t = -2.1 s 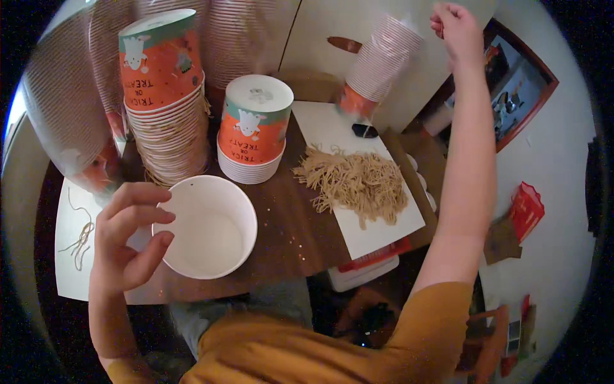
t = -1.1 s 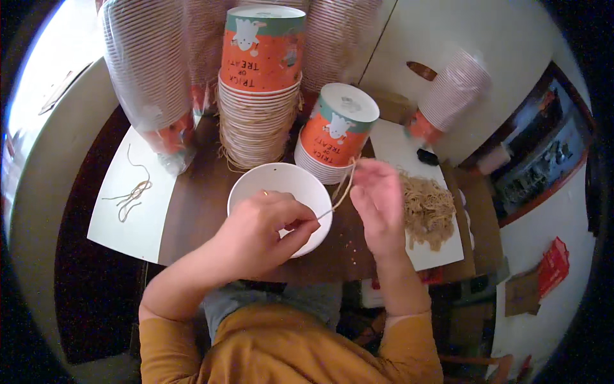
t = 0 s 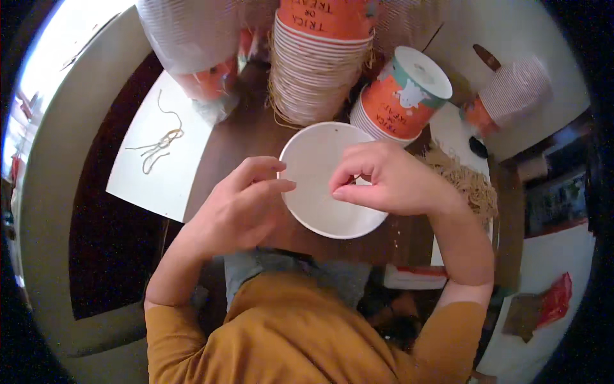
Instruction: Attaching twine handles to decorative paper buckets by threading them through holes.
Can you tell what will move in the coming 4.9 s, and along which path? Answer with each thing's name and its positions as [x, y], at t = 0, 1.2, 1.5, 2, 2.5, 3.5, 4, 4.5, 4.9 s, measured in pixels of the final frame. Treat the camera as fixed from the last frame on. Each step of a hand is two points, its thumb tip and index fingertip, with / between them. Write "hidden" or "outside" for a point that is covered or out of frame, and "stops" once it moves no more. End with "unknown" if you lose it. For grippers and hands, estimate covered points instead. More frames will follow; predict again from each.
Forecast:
orange Halloween paper bucket: [334, 180] [335, 182] [337, 186] [336, 184] [337, 181] [341, 160] [339, 159] [347, 170] [343, 170]
piece of tan twine: [355, 180] [329, 219] [329, 223] [311, 237] [310, 234] [320, 208] [333, 200] [348, 234] [330, 261]
left hand: [276, 212]/[292, 186] [279, 242]/[297, 229] [282, 246]/[298, 233] [283, 244]/[297, 232] [282, 242]/[299, 226] [314, 223]/[311, 212] [320, 203]/[332, 198] [317, 242]/[335, 228] [309, 247]/[329, 234]
right hand: [343, 195]/[342, 190] [333, 223]/[330, 224] [333, 227]/[332, 228] [330, 233]/[326, 232] [322, 235]/[325, 230] [338, 218]/[333, 200] [345, 217]/[354, 190] [313, 270]/[316, 265] [349, 226]/[341, 204]

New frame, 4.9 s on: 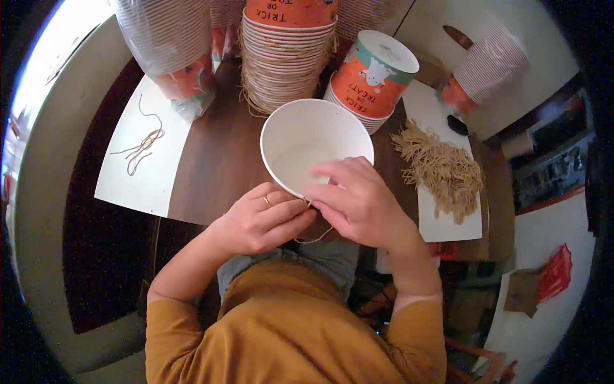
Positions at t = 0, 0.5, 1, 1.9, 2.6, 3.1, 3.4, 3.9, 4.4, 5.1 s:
orange Halloween paper bucket: [317, 152] [313, 152] [295, 148] [257, 139] [262, 135] stops
piece of tan twine: [313, 238] [295, 221] [272, 218] [265, 206] [269, 196] [272, 190] [271, 191] [268, 193] [271, 196] [274, 198]
left hand: [292, 228]/[308, 213] [290, 221]/[291, 209] [271, 204]/[266, 199] [261, 201]/[257, 196] [262, 199]/[260, 190] [267, 199]/[264, 192] [261, 196]/[261, 193] [265, 201]/[261, 195] [265, 209]/[264, 203] [271, 205]/[268, 188]
right hand: [327, 202]/[315, 181] [303, 221]/[300, 215] [289, 209]/[292, 201] [281, 195]/[270, 190] [277, 193]/[267, 186] [277, 195]/[270, 191] [275, 196]/[270, 192] [273, 195]/[270, 190] [277, 189]/[266, 189] [282, 184]/[272, 190]

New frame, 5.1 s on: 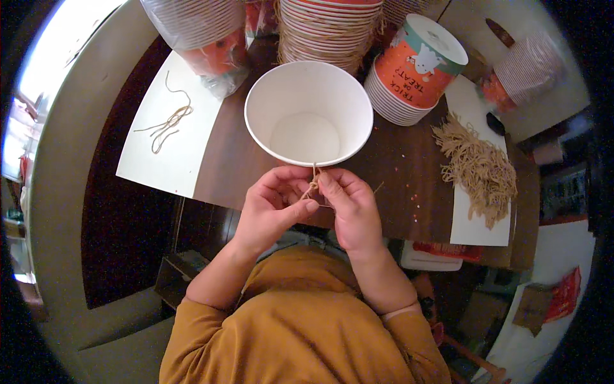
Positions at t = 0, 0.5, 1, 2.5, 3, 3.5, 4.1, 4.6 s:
orange Halloween paper bucket: [309, 116] [309, 117] [304, 123] [313, 115] [312, 119] [312, 119] [312, 119] [342, 130]
piece of tan twine: [314, 188] [316, 187] [324, 191] [325, 198] [322, 197] [352, 135] [321, 103] [375, 138]
left hand: [309, 196]/[307, 177] [309, 193]/[315, 197] [309, 195]/[305, 197] [296, 234]/[300, 231] [303, 207]/[291, 206] [262, 164]/[259, 179] [290, 104]/[292, 122] [299, 125]/[295, 100]
right hand: [324, 174]/[312, 179] [326, 176]/[318, 179] [337, 174]/[327, 170] [353, 163]/[346, 156] [319, 219]/[311, 173] [402, 125]/[406, 113] [297, 112]/[299, 106] [326, 97]/[330, 102]

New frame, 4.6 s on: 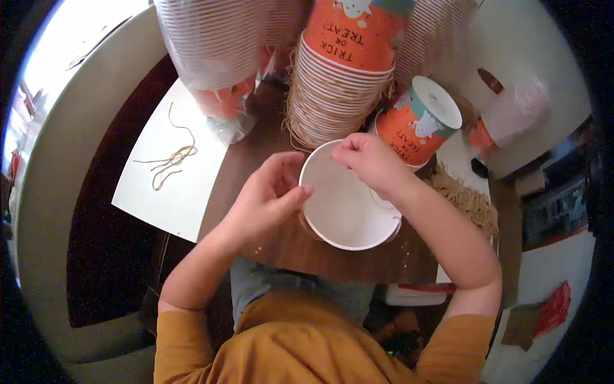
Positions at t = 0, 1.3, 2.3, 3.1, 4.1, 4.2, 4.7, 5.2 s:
orange Halloween paper bucket: [350, 196] [355, 201] [359, 202] [359, 202] [375, 213] [376, 213] [374, 216] [389, 232]
piece of tan twine: [374, 197] [318, 170] [314, 176] [313, 176] [310, 163] [312, 160] [330, 195] [348, 234]
left hand: [310, 187]/[304, 159] [300, 179]/[304, 170] [303, 177]/[305, 169] [302, 174]/[303, 172] [296, 153]/[301, 151] [302, 155]/[306, 147] [315, 176]/[323, 172] [330, 223]/[335, 223]
right hand: [332, 156]/[335, 161] [320, 166]/[322, 177] [318, 173]/[320, 182] [319, 174]/[322, 182] [315, 174]/[320, 170] [310, 173]/[318, 171] [306, 159]/[305, 174] [362, 236]/[346, 233]

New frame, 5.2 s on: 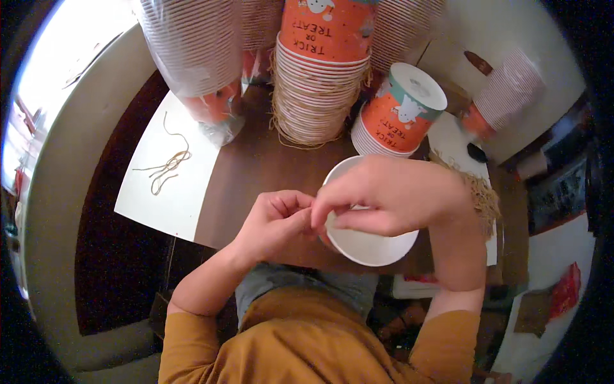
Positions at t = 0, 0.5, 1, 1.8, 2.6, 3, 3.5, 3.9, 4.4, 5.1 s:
orange Halloween paper bucket: [369, 213] [368, 216] [366, 214] [365, 190] [323, 171] [314, 172] [319, 169] [320, 169] [323, 172] [318, 168]
piece of tan twine: [331, 219] [328, 213] [360, 227] [338, 223] [314, 221] [312, 222] [315, 211] [317, 209] [318, 211] [305, 211]
left hand: [315, 210]/[321, 211] [330, 223]/[337, 227] [324, 244]/[329, 236] [319, 237]/[322, 233] [317, 230]/[311, 225] [314, 236]/[310, 228] [313, 231]/[311, 227] [311, 230]/[310, 226] [312, 233]/[308, 227] [309, 237]/[306, 236]
right hand: [340, 218]/[325, 216] [343, 198]/[349, 169] [341, 263]/[348, 262] [344, 251]/[348, 245] [327, 231]/[323, 224] [332, 225]/[322, 222] [324, 226]/[317, 224] [325, 226]/[319, 225] [324, 230]/[321, 226] [322, 220]/[308, 221]

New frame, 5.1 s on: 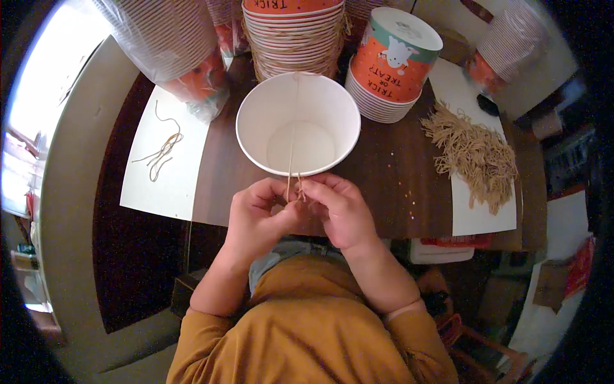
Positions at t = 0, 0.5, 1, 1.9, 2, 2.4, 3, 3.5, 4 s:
orange Halloween paper bucket: [298, 125] [282, 129] [277, 126] [276, 135] [277, 138] [229, 163] [261, 151] [273, 155] [178, 109]
piece of tan twine: [290, 173] [275, 179] [274, 177] [274, 184] [272, 192] [231, 193] [251, 173] [210, 199] hidden
left hand: [298, 201]/[294, 200] [293, 205]/[288, 206] [293, 203]/[288, 200] [288, 214]/[288, 215] [285, 217]/[284, 220] [246, 233]/[247, 232] [253, 210]/[256, 208] [208, 235]/[213, 232] [93, 178]/[129, 90]
right hand: [309, 181]/[295, 183] [327, 166]/[314, 178] [311, 178]/[301, 183] [311, 194]/[306, 182] [315, 190]/[312, 179] [321, 188]/[319, 171] [306, 210]/[305, 196] [309, 127]/[313, 105] [304, 106]/outside

